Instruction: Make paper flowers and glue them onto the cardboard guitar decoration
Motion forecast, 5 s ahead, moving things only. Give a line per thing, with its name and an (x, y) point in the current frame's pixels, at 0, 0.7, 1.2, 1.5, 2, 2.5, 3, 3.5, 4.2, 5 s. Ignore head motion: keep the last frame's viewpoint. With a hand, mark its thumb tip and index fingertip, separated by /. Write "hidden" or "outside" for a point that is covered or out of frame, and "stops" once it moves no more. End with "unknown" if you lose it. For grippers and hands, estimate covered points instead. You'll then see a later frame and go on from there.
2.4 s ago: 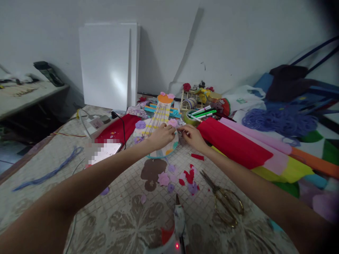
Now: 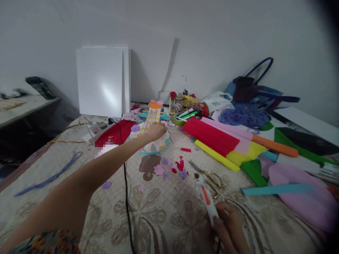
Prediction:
white hot glue gun: (190, 173) (204, 142) (183, 135) (181, 134) (179, 133) (180, 133) (178, 133) (178, 133) (178, 133) (188, 136)

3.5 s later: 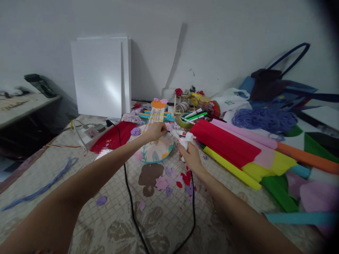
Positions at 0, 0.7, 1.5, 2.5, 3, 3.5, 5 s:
white hot glue gun: (184, 139) (185, 139) (197, 144) (199, 147) (198, 151) (197, 155) (197, 155)
left hand: (164, 132)/(166, 133) (164, 132)/(166, 132) (169, 137)/(168, 138) (169, 136)/(169, 137) (168, 137)/(168, 137) (167, 136)/(168, 137) (166, 140)/(169, 141)
right hand: (178, 145)/(180, 149) (178, 145)/(181, 150) (191, 149)/(193, 158) (194, 152)/(196, 159) (197, 163)/(199, 161) (178, 135)/(176, 139) (176, 136)/(172, 136)

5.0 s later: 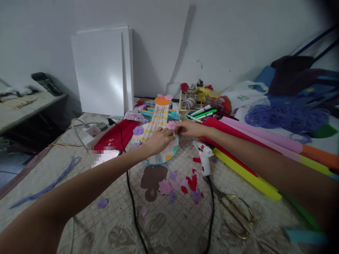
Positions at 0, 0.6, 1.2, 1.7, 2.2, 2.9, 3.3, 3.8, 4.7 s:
white hot glue gun: (204, 157) (204, 157) (204, 157) (204, 157) (204, 157) (204, 157) (204, 157) (204, 157) (229, 166)
left hand: (170, 141)/(173, 141) (168, 139)/(171, 138) (174, 144)/(172, 144) (171, 141)/(173, 140) (169, 140)/(173, 139) (162, 164)/(170, 161) (169, 160)/(171, 157) (154, 181)/(155, 184) (161, 187)/(162, 188)
right hand: (181, 135)/(176, 136) (177, 138)/(176, 133) (177, 138)/(176, 134) (177, 138)/(176, 134) (175, 138)/(176, 133) (202, 124)/(205, 126) (217, 179)/(217, 181) (222, 184)/(223, 174) (224, 177)/(225, 182)

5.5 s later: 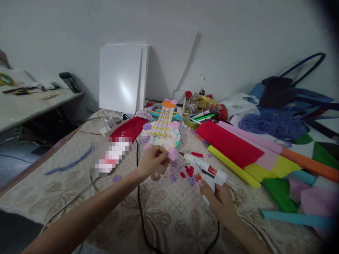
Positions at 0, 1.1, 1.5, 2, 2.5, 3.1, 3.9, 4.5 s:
white hot glue gun: (207, 171) (213, 153) (207, 158) (217, 176) (203, 177) (203, 178) (212, 182) (214, 182)
pink paper flower: (173, 153) (180, 159) (183, 163) (177, 152) (177, 149) (178, 149) (178, 135) (179, 132)
left hand: (170, 152)/(167, 155) (176, 159)/(173, 163) (180, 164)/(178, 167) (174, 154)/(171, 156) (175, 153)/(172, 154) (174, 151)/(171, 153) (174, 137)/(174, 138) (176, 135)/(175, 136)
right hand: (199, 181)/(203, 194) (198, 158)/(199, 153) (189, 164)/(192, 156) (206, 185)/(201, 183) (196, 188)/(195, 190) (196, 187)/(196, 189) (205, 190)/(200, 191) (207, 188)/(201, 184)

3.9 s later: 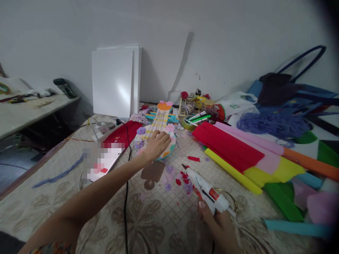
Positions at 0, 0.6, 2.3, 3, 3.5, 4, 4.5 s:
right hand: (200, 201)/(196, 201) (203, 199)/(198, 193) unknown

